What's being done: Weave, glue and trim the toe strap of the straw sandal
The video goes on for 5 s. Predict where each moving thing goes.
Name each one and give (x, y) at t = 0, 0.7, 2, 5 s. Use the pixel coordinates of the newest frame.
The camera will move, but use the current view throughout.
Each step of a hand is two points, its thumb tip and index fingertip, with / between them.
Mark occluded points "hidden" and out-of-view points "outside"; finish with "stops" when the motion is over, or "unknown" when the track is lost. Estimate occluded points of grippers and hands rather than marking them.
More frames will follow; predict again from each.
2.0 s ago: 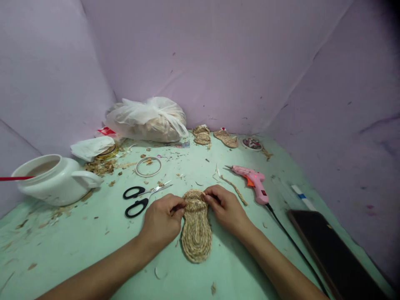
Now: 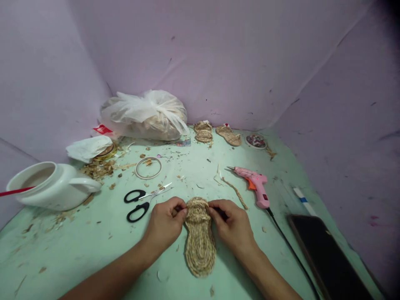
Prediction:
large woven straw sandal: (199, 236) (198, 239) (199, 237) (189, 232)
left hand: (187, 209)/(187, 213) (187, 214)/(193, 209) (180, 205)/(184, 202) (134, 204)/(140, 200)
right hand: (211, 208)/(206, 207) (201, 213)/(197, 207) (201, 211)/(197, 207) (243, 198)/(240, 201)

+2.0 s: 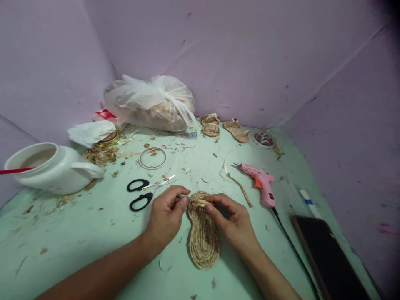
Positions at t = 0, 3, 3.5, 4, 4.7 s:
large woven straw sandal: (203, 230) (194, 225) stops
short braided straw strip: (241, 187) (242, 188) (249, 192) (233, 198) (193, 208)
left hand: (186, 197)/(189, 195) (137, 193)/(143, 189) (163, 191)/(164, 190) (184, 204)/(182, 205) (173, 191)/(170, 195)
right hand: (207, 205)/(203, 201) (248, 195)/(245, 198) (257, 197)/(257, 197) (241, 209)/(243, 208) (214, 221)/(217, 213)

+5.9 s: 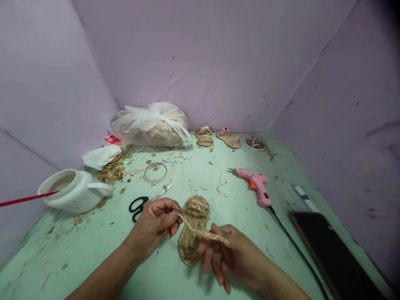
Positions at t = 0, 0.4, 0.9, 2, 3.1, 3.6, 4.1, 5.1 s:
short braided straw strip: (204, 234) (211, 249) (203, 245) (190, 250) (188, 242) (184, 245) (178, 242) (173, 240)
left hand: (180, 213)/(180, 213) (188, 234)/(189, 238) (197, 226)/(195, 230) (192, 219)/(182, 229) (181, 206)/(174, 215) (184, 212)/(176, 221) (181, 209)/(173, 219) (181, 211)/(173, 221)
right hand: (209, 225)/(198, 251) (206, 228)/(198, 262) (200, 241)/(193, 258) (191, 268)/(195, 293) (188, 258)/(193, 257) (186, 275)/(190, 277) (198, 259)/(211, 279) (197, 208)/(194, 201)

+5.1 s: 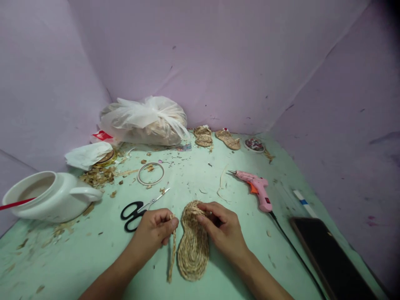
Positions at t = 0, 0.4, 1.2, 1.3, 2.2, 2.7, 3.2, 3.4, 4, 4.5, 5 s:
large woven straw sandal: (194, 241) (194, 236) (196, 236) stops
short braided straw strip: (173, 254) hidden hidden hidden hidden hidden hidden hidden (154, 261) stops
pink hot glue gun: (257, 184) (257, 184) (257, 184) (257, 184) (256, 183) (260, 196) (258, 208) (254, 210) (256, 222) (245, 229) (243, 229)
left hand: (181, 220)/(172, 232) (171, 224)/(163, 233) (191, 212)/(194, 215) (193, 211)/(195, 215) (192, 209)/(195, 213) (191, 208)/(195, 210) (191, 208)/(195, 207) (191, 209)/(194, 210) (192, 203)/(196, 207) stops
right hand: (199, 216)/(195, 208) (199, 215)/(196, 210) (200, 215)/(197, 209) (202, 214)/(198, 207) (257, 194)/(260, 198) (255, 212)/(254, 213) (254, 219)/(246, 216) (251, 221)/(242, 215) (253, 236)/(248, 219) (245, 240)/(233, 223) (243, 238)/(233, 221)

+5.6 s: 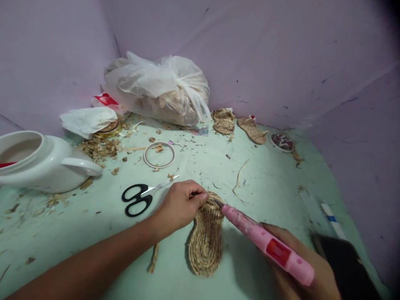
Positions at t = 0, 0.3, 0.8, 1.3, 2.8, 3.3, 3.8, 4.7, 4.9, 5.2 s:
large woven straw sandal: (206, 233) (207, 233) (207, 234) (207, 234) (206, 233) (208, 233) (212, 233) stops
pink hot glue gun: (267, 242) (271, 241) (273, 242) (277, 243) (307, 242) (275, 191) (279, 192) stops
left hand: (205, 196)/(207, 202) (205, 195)/(206, 202) (204, 195)/(205, 203) (204, 195)/(205, 202) (203, 195)/(205, 201) (204, 194)/(205, 202) (208, 195)/(206, 199) (207, 206)/(205, 201) stops
right hand: (268, 254)/(255, 233) (273, 253)/(260, 231) (275, 258)/(263, 234) (280, 256)/(266, 232) (283, 243)/(280, 235) (278, 205)/(284, 199) (226, 216)/(241, 197) (224, 214)/(229, 203) stops

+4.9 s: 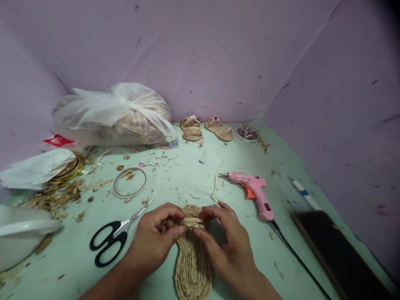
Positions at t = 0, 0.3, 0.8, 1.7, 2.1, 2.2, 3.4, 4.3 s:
large woven straw sandal: (193, 253) (194, 253) (195, 253) (195, 251) (195, 250) (195, 250) (209, 253) (210, 248)
left hand: (184, 227)/(183, 222) (184, 228)/(184, 223) (185, 228)/(187, 225) (185, 223)/(191, 225) (185, 224)/(190, 226) (185, 225)/(190, 225) (173, 249)/(181, 256) (191, 261)/(191, 264)
right hand: (201, 229)/(202, 217) (202, 228)/(201, 217) (199, 229)/(200, 217) (200, 225)/(200, 214) (199, 225)/(201, 214) (199, 225)/(201, 214) (222, 231)/(219, 222) (201, 254)/(206, 271)

